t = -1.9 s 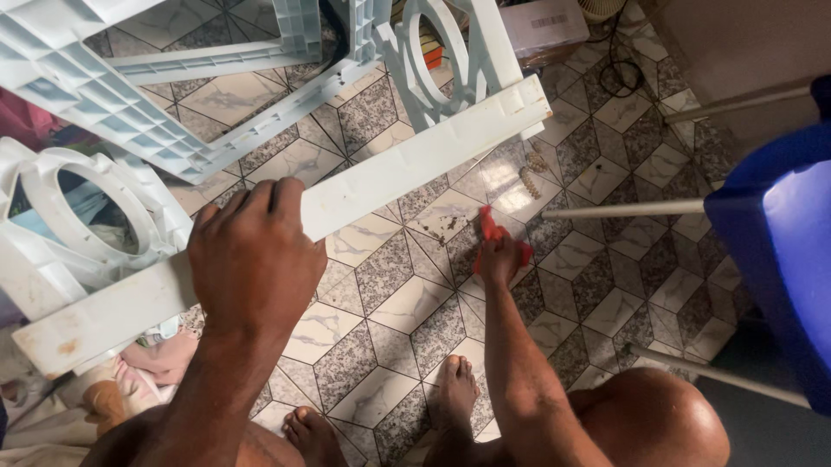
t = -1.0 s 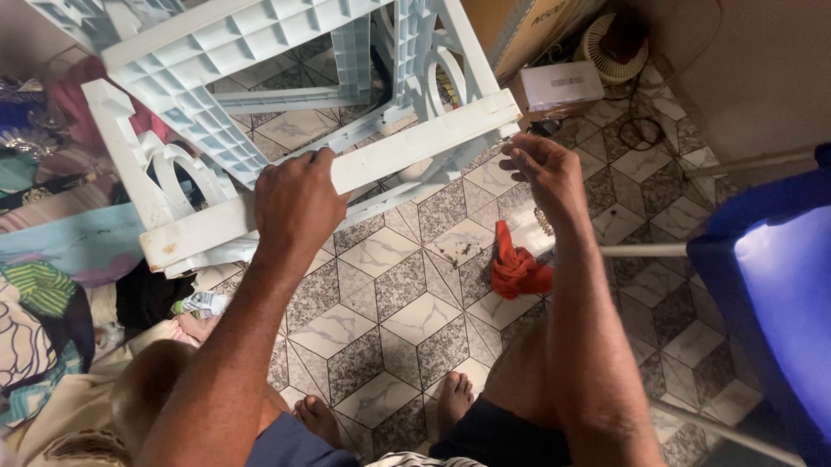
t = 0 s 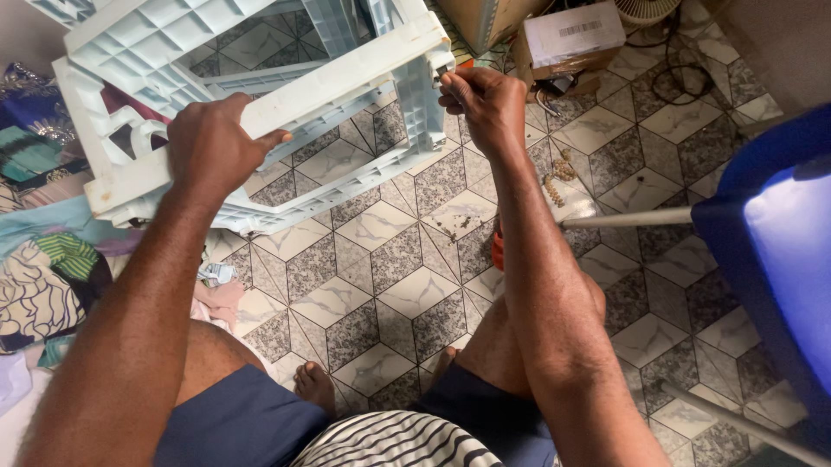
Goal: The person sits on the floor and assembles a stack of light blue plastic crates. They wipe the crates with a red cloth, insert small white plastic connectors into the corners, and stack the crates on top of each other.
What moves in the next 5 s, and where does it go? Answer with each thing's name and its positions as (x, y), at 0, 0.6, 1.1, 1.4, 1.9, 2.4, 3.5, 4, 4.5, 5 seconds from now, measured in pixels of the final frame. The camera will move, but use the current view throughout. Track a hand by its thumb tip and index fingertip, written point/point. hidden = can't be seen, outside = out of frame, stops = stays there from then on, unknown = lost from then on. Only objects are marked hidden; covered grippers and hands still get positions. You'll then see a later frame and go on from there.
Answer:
light blue plastic crate frame: (273, 143) (281, 141) (287, 177) (291, 179) (295, 171) (302, 177) (306, 182) (348, 244) (319, 201) (314, 165)
left hand: (287, 138)/(250, 114) (280, 140)/(243, 118) (171, 158)/(165, 147) (155, 164)/(149, 158) (168, 155)/(161, 147) (185, 151)/(174, 146) (236, 195)/(198, 169) (300, 320)/(295, 289) (249, 268)/(232, 258) (237, 243)/(204, 224)
right hand: (452, 75)/(450, 75) (471, 106)/(478, 117) (491, 159)/(473, 153) (490, 151)/(477, 150) (498, 146)/(488, 145) (512, 144)/(497, 135) (514, 141)/(510, 144) (491, 137)/(477, 134) (497, 108)/(483, 108) (512, 110)/(496, 105)

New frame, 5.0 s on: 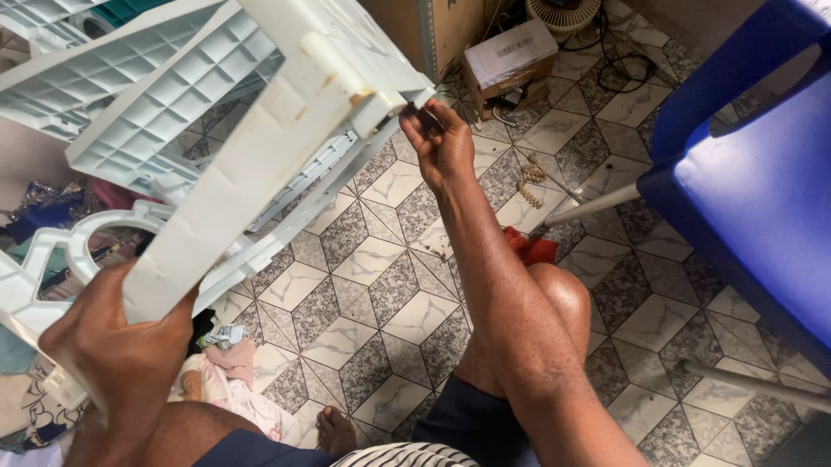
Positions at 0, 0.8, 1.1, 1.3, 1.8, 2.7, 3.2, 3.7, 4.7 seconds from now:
red cloth: (530, 246) (530, 246) (530, 246) (530, 246) (530, 246) (530, 246) (521, 224) hidden hidden
light blue plastic crate frame: (247, 195) (291, 259) (312, 274) (327, 271) (347, 255) (354, 255) (356, 251) (368, 254) (319, 259)
left hand: (185, 280)/(146, 267) (287, 308)/(280, 285) (315, 308)/(305, 295) (344, 317)/(329, 302) (408, 331)/(384, 307) (402, 324)/(390, 304) (407, 323)/(390, 301) (415, 322)/(403, 305) (279, 311)/(268, 336)
right hand: (442, 108)/(429, 106) (501, 89)/(453, 90) (422, 171)/(421, 107) (432, 167)/(430, 133) (451, 182)/(448, 169) (460, 163)/(468, 137) (488, 240)/(488, 211) (505, 275)/(513, 262) (406, 174)/(431, 139)

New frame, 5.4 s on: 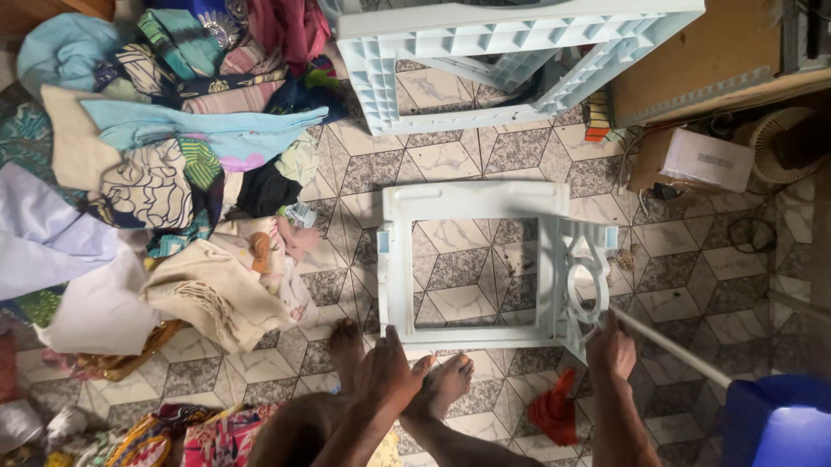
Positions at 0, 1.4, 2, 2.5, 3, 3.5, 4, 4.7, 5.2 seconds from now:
light blue plastic crate frame: (474, 272) (489, 284) stops
light blue plastic crate frame: (493, 71) (493, 71) (493, 71) (499, 102) (484, 116) (481, 134) (477, 147) (490, 148) (490, 176)
left hand: (430, 360)/(385, 330) (366, 158)/(360, 134) outside outside outside outside (332, 24)/(294, 18) (321, 19)/(325, 47) (333, 30)/(348, 36)
right hand: (597, 331)/(608, 314) (536, 3)/(518, 28) outside outside outside outside/(569, 9) (588, 36)/(568, 55) (619, 40)/(605, 46) (661, 147)/(637, 154)

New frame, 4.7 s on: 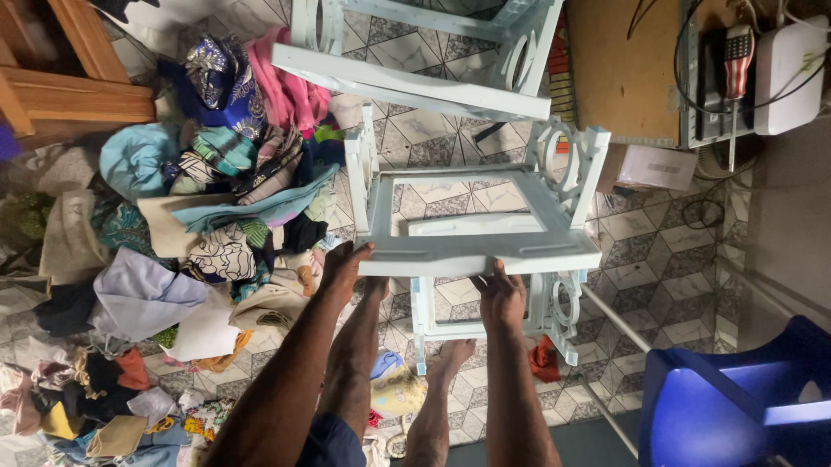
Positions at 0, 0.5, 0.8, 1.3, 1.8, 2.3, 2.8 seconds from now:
light blue plastic crate frame: (467, 210) (494, 272) (538, 346) outside outside outside outside
left hand: (369, 246)/(370, 245) (380, 272)/(384, 259) (419, 315)/(412, 288) (458, 402)/(431, 358) (358, 434)/(374, 399) outside/(274, 424) outside/(262, 449)
right hand: (498, 266)/(495, 262) (515, 311)/(510, 307) (541, 339)/(531, 329) (586, 402)/(573, 388) outside outside outside

